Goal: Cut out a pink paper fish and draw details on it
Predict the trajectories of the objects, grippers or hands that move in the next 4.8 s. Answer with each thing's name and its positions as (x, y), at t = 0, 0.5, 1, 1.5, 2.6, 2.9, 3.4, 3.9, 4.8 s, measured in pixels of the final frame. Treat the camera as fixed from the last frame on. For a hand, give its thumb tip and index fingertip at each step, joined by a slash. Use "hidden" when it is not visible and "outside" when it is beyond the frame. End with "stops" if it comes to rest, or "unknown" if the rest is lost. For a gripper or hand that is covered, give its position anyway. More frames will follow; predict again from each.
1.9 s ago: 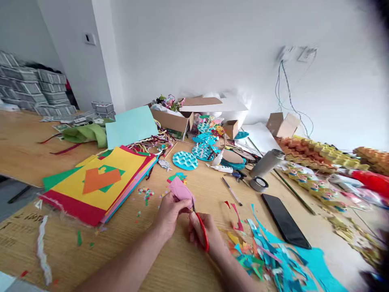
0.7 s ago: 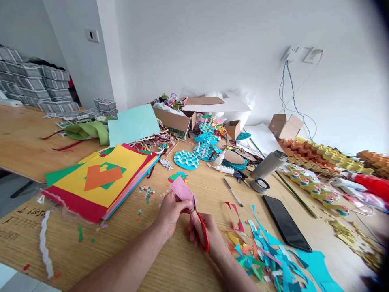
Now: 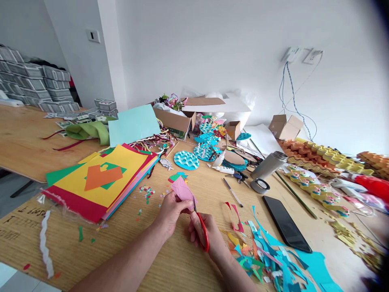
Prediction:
left hand: (194, 202)/(190, 199) (195, 202)/(190, 200) (194, 202)/(189, 199) (195, 202)/(190, 199) (193, 201)/(190, 197) (194, 203)/(190, 199) (194, 203)/(191, 199) (187, 188)/(188, 192) (194, 202)/(191, 198)

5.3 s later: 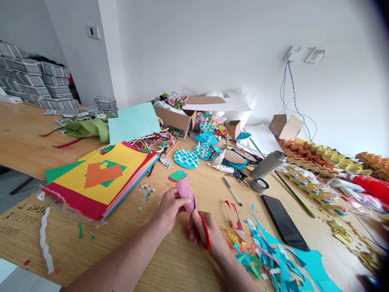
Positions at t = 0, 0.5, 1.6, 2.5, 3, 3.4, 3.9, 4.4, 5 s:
left hand: (194, 200)/(191, 196) (192, 192)/(190, 193) (192, 200)/(188, 198) stops

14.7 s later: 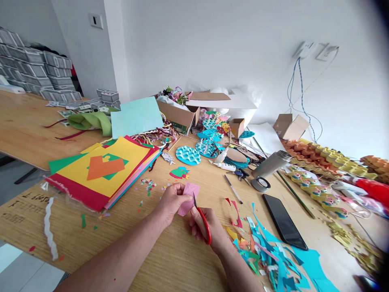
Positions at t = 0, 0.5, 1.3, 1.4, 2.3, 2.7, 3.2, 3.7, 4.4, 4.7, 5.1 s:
left hand: (194, 198)/(192, 193) (194, 197)/(192, 192) (195, 197)/(192, 192) (194, 197)/(192, 192) (194, 196)/(191, 192) (193, 196)/(190, 192) (194, 198)/(191, 192) (194, 197)/(191, 192) (192, 191)/(187, 189) (193, 194)/(189, 190) (190, 190)/(188, 185)
right hand: (187, 207)/(191, 225) (187, 207)/(192, 226) (188, 207)/(192, 226) (187, 208)/(192, 226) (187, 208)/(190, 227) (187, 208)/(192, 227) (187, 208)/(191, 226) (187, 208)/(191, 227) (190, 206)/(191, 227) (196, 203)/(192, 226) (199, 201)/(192, 225)

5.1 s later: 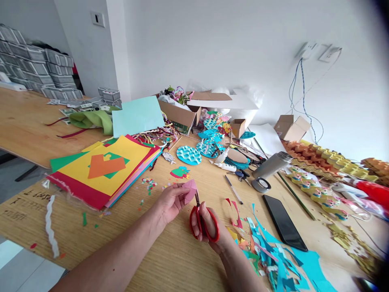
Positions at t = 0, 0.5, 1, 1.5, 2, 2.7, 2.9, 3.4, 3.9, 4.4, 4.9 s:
pink paper piece: (190, 191) (196, 197) (197, 197) (199, 197) (200, 203) stops
red-handled scissors: (202, 216) (205, 222) (204, 219) (206, 219) (207, 224) (208, 225) (208, 225) (208, 225) (208, 225) (208, 225) (207, 222)
left hand: (191, 190)/(189, 185) (194, 193)/(190, 189) (196, 191)/(192, 192) (196, 191)/(192, 193) (197, 194)/(193, 197) (198, 197)/(194, 200) stops
right hand: (200, 201)/(192, 225) (187, 208)/(190, 224) (187, 209)/(191, 225) (190, 207)/(192, 225) (188, 213)/(193, 227) (187, 211)/(192, 225) (188, 210)/(192, 225) (189, 210)/(192, 225) (188, 211)/(194, 226) (186, 211)/(194, 227) (188, 208)/(193, 226)

